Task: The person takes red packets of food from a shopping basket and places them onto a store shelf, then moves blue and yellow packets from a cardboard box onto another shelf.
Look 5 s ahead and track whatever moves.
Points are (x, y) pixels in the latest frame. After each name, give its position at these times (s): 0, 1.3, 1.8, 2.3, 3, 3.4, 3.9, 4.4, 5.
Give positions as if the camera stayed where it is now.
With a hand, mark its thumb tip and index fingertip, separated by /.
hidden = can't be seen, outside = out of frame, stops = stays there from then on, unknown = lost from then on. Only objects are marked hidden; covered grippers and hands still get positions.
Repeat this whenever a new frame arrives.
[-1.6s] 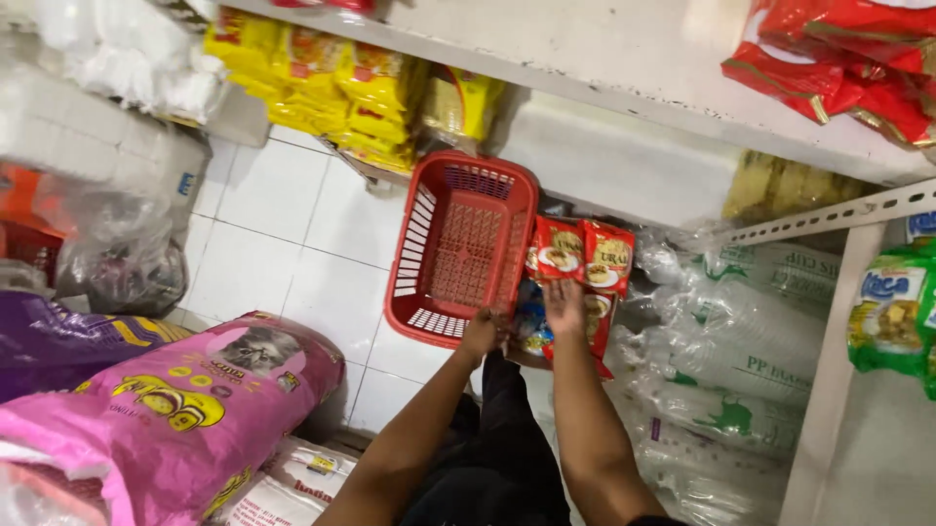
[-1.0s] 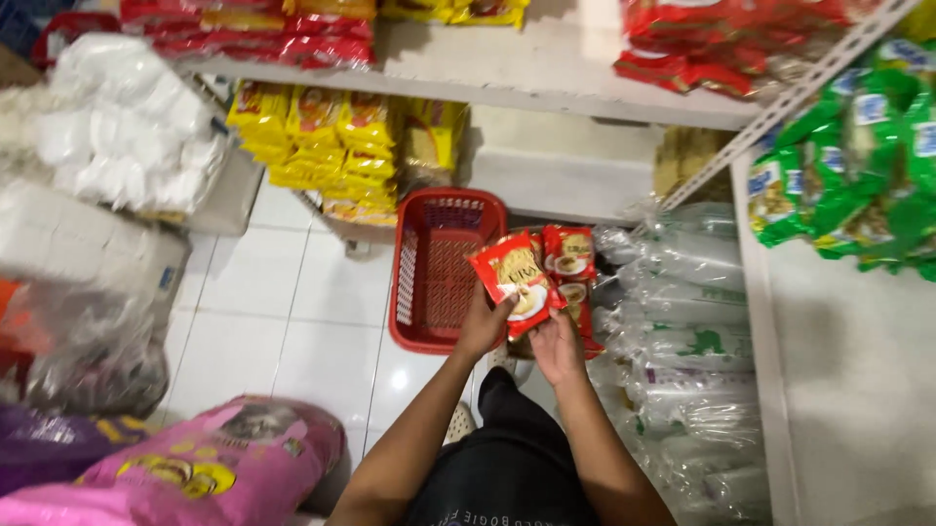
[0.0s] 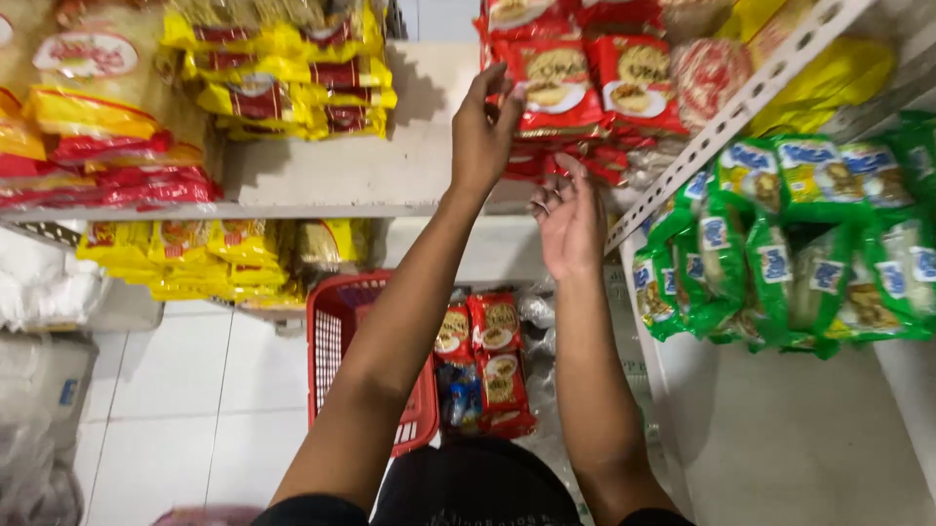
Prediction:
red noodle packet: (502, 381) (491, 334) (534, 271) outside (647, 7) stops
red noodle packet: hidden (506, 388) (506, 388) (506, 388) (506, 388) (506, 388) (506, 388) (493, 371) (498, 389)
left hand: (519, 93)/(501, 66) (454, 375)/(451, 366) (504, 320)/(480, 260) unknown
right hand: (582, 178)/(559, 164) (498, 324)/(503, 322) (547, 320)/(554, 300) outside outside outside (488, 367)/(484, 377) (482, 399)/(497, 386) (505, 407)/(509, 390)

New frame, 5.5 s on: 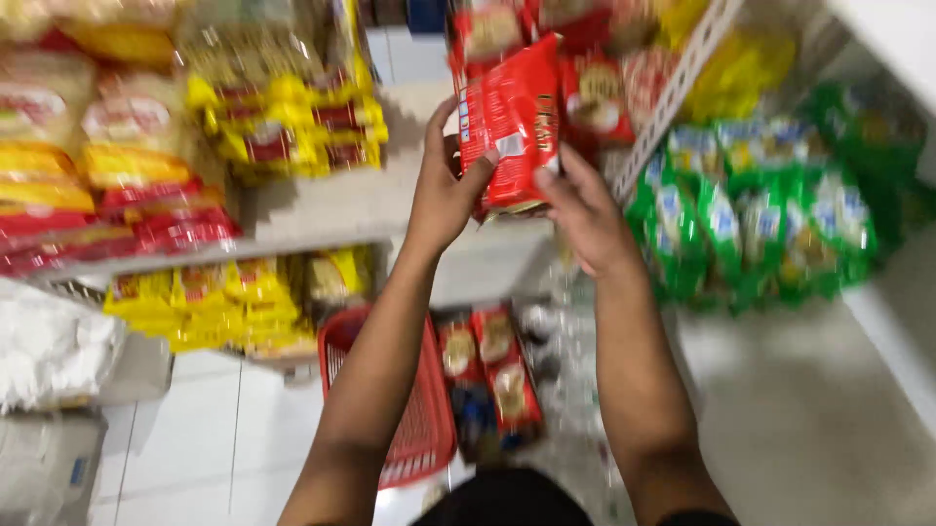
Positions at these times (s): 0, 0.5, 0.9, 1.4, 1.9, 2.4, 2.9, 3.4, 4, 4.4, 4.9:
red noodle packet: (512, 126) outside outside hidden hidden hidden hidden hidden outside stops
red noodle packet: (510, 394) (510, 394) (510, 394) (510, 394) (507, 367) (505, 357) (494, 356) (564, 133) (568, 39) (564, 31) (564, 31)
red noodle packet: hidden hidden hidden hidden hidden hidden hidden (498, 365) (498, 365) (498, 365) (478, 335)
left hand: (491, 161)/(454, 104) outside outside/(456, 10) (415, 234)/(421, 237) (435, 405)/(439, 399) (448, 394)/(453, 389) (465, 378)/(451, 357) (532, 149)/(521, 118) (547, 87)/(540, 60) (455, 246)/(452, 237) (453, 374)/(456, 364)
right hand: (548, 167)/(529, 140) outside outside (497, 224)/(488, 228) (478, 378)/(507, 349) (475, 370)/(507, 335) (472, 362)/(508, 333) (521, 216)/(574, 134) (576, 104)/(576, 31) (550, 225)/(551, 218) (467, 349)/(489, 332)

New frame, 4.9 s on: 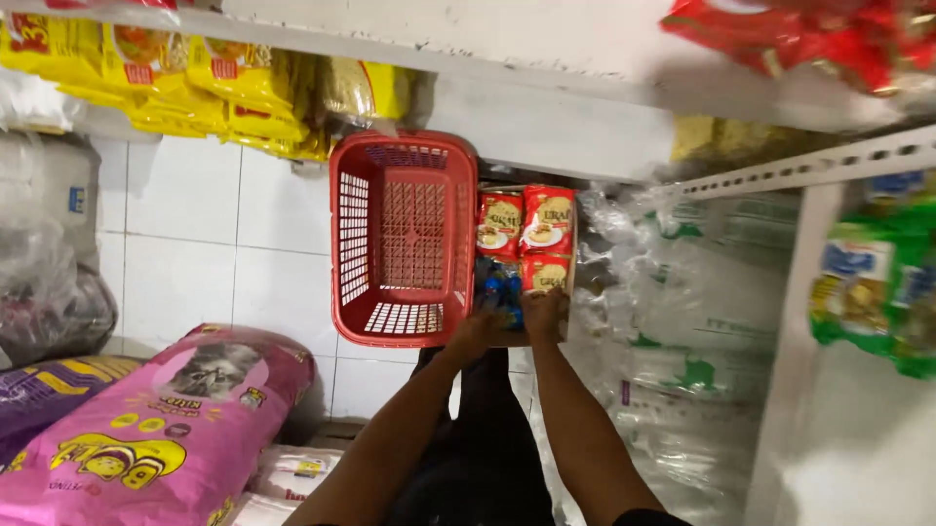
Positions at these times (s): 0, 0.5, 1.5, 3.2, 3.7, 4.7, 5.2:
red noodle packet: (546, 278) (551, 293) outside outside outside outside outside
left hand: (502, 323)/(508, 310) (496, 344)/(500, 329) outside unknown
right hand: (525, 288)/(560, 278) (526, 309)/(580, 292) outside (723, 235)/(774, 205) (706, 254)/(738, 229) outside outside

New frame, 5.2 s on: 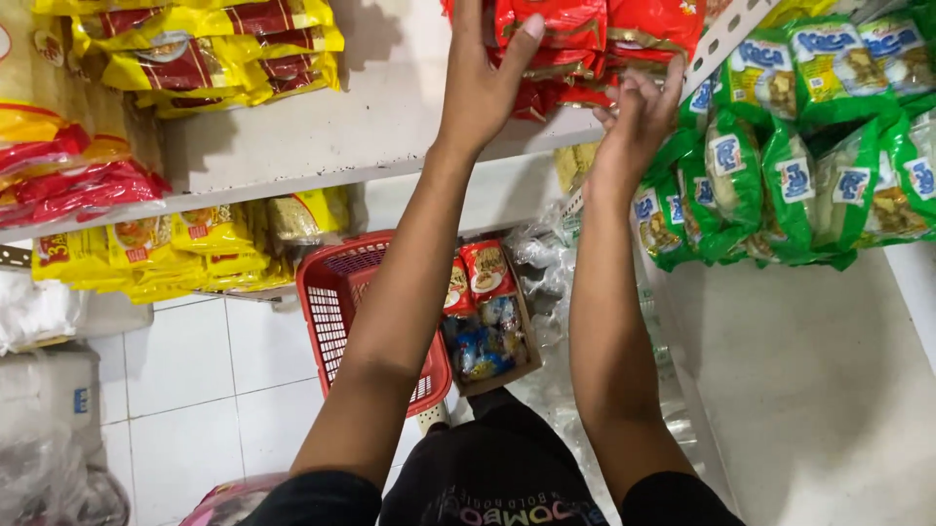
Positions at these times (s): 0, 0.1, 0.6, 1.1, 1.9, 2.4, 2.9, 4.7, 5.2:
red noodle packet: (553, 20) (548, 32) hidden hidden hidden outside stops
red noodle packet: (456, 285) (456, 285) (449, 285) (441, 284) (520, 273) outside outside stops
red noodle packet: hidden hidden hidden hidden (451, 294) (451, 294) (451, 294) outside outside
left hand: (535, 21)/outside (531, 35)/outside (408, 209)/(397, 194) (448, 343)/(448, 338) (489, 314)/(470, 264) outside outside (628, 21)/outside outside
right hand: (630, 88)/(677, 58) (621, 81)/(671, 45) (495, 260)/(498, 270) (445, 289)/(452, 300) (549, 311)/(574, 281) outside outside (745, 35)/outside outside

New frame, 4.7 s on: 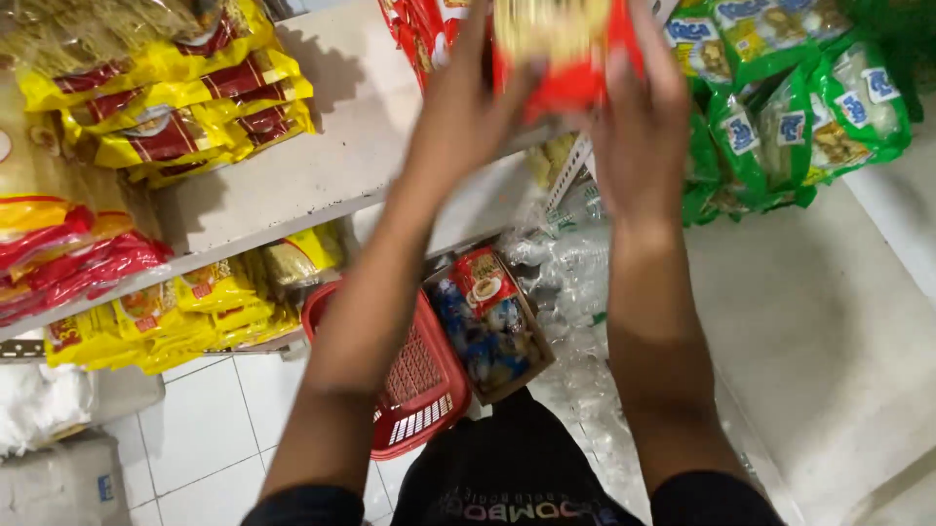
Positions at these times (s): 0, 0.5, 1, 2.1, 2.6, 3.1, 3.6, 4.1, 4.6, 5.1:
red noodle packet: (559, 44) outside hidden hidden hidden hidden hidden hidden hidden hidden
red noodle packet: (483, 279) (483, 279) (483, 279) (472, 283) (493, 196) outside outside stops
red noodle packet: hidden hidden hidden hidden (478, 297) (478, 297) (478, 297) (468, 274) (496, 261) (727, 10)
left hand: (539, 63)/outside outside outside (455, 319)/(450, 311) (462, 196)/(440, 156) outside (432, 232)/(433, 230) (471, 314)/(468, 304) (480, 280)/(469, 261) (649, 80)/outside
right hand: (629, 61)/(626, 5) outside outside (485, 285)/(486, 292) (544, 238)/(535, 220) (540, 3)/(565, 27) (492, 260)/(491, 270) (473, 275)/(479, 277) (514, 284)/(515, 272) (749, 98)/(742, 65)

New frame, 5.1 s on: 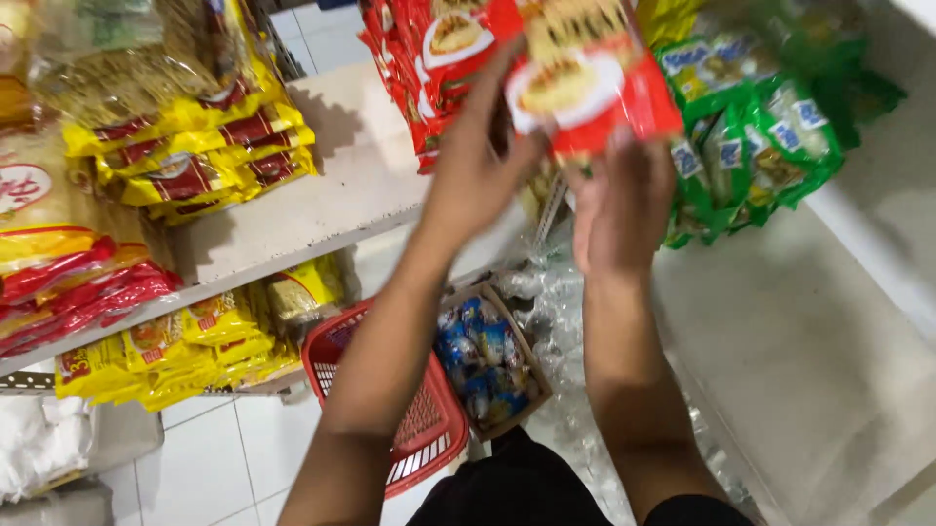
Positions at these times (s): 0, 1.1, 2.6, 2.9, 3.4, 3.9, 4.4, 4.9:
blue and yellow packet: hidden hidden (781, 272) (790, 241) hidden hidden hidden hidden
blue and yellow packet: hidden hidden (511, 385) (511, 385) (511, 385) (511, 385) (512, 365) (673, 359)
left hand: (545, 125)/(505, 25) (357, 171)/(366, 172) (744, 299)/(763, 262) (756, 256)/(773, 231) (619, 320)/(626, 304) (497, 381)/(499, 378) (509, 385)/(508, 365) (657, 372)/(656, 331)
right hand: (620, 135)/(618, 111) (572, 163)/(566, 174) (767, 295)/(822, 292) (770, 258)/(796, 249) (797, 278)/(811, 276) (518, 372)/(519, 357) (524, 372)/(523, 367) (690, 361)/(728, 354)

